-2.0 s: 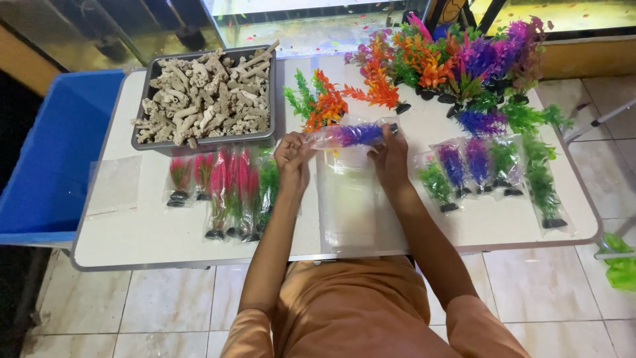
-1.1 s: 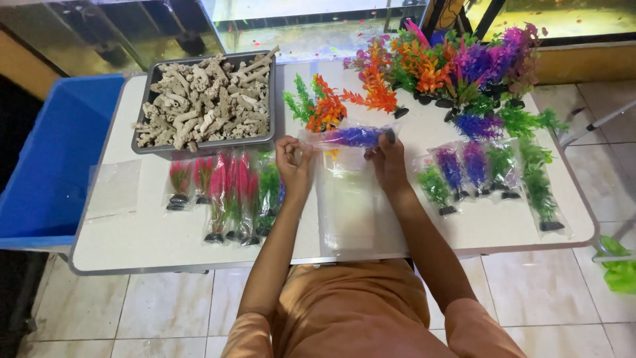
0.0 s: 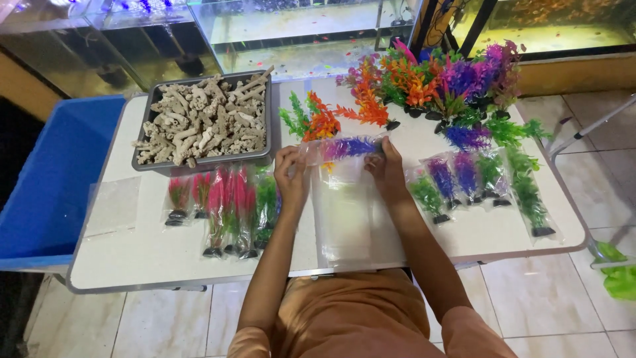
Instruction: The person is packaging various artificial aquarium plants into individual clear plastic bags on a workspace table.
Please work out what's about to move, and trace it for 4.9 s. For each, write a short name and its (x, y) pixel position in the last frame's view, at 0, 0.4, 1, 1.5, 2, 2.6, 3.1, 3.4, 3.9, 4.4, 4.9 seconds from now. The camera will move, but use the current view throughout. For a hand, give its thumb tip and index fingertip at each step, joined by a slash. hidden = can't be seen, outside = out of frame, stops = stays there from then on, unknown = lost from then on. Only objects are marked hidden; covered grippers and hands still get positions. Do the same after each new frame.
purple and blue plastic plant in a clear bag: (350, 148) (357, 149) (366, 152) (366, 150) (319, 152) (314, 153) (302, 162) (309, 161) (337, 178) (342, 192) (346, 199)
left hand: (303, 156)/(305, 156) (291, 154)/(297, 149) (320, 170)/(322, 153) (299, 155)/(304, 145) (320, 165)/(309, 144) (319, 165)/(307, 148) (321, 165)/(300, 158) (320, 167)/(307, 155) (347, 196)/(339, 171) (341, 179)/(339, 168) (340, 177)/(337, 171)
right hand: (387, 135)/(377, 145) (393, 133)/(381, 146) (404, 133)/(388, 144) (408, 134)/(392, 142) (352, 155)/(348, 144) (338, 172)/(339, 167) (332, 180)/(336, 163) (336, 179)/(331, 163) (348, 169)/(347, 167) (353, 176)/(354, 172) (360, 176)/(356, 176)

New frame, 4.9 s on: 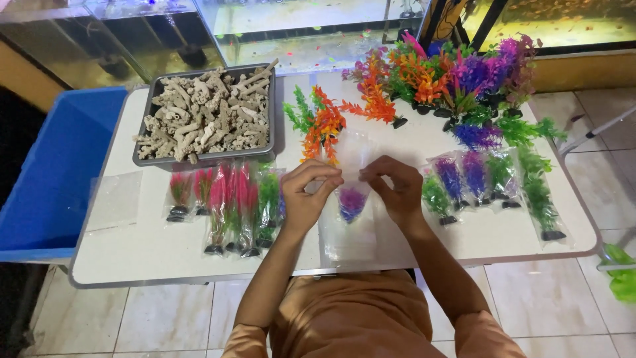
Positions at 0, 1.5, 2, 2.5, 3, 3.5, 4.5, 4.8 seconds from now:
purple and blue plastic plant in a clear bag: (351, 198) (345, 207) (348, 206) (346, 210) (345, 211) (344, 211) (347, 207) (362, 213)
left hand: (345, 175)/(341, 169) (337, 200)/(335, 192) (339, 201)/(333, 182) (337, 199)/(336, 195) (335, 200)/(338, 196) (329, 202)/(340, 197) (349, 210)/(346, 192) (363, 214)/(357, 200)
right hand: (365, 173)/(361, 174) (362, 199)/(363, 191) (367, 196)/(376, 180) (364, 198)/(369, 193) (369, 196)/(372, 187) (367, 192)/(350, 192) (351, 213)/(354, 191) (386, 202)/(365, 200)

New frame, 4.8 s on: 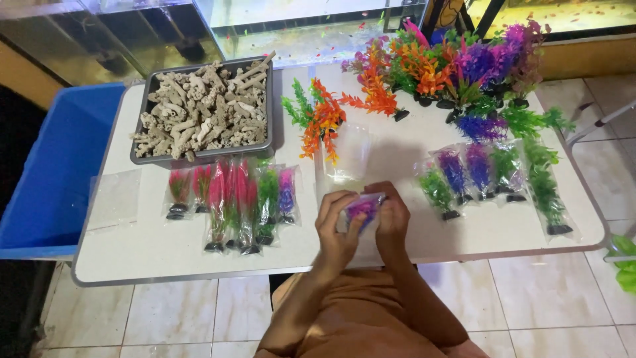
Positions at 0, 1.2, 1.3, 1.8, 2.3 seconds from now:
purple and blue plastic plant in a clear bag: (362, 210) (357, 212) (357, 213) (371, 206) (228, 198)
left hand: (362, 212)/(356, 197) (363, 213)/(358, 213) (365, 213)/(359, 213) (372, 213)/(364, 201) (219, 189)/(214, 186)
right hand: (387, 199)/(365, 196) (389, 193)/(365, 209) (389, 193)/(365, 209) (407, 181)/(383, 194) (411, 189)/(394, 183)

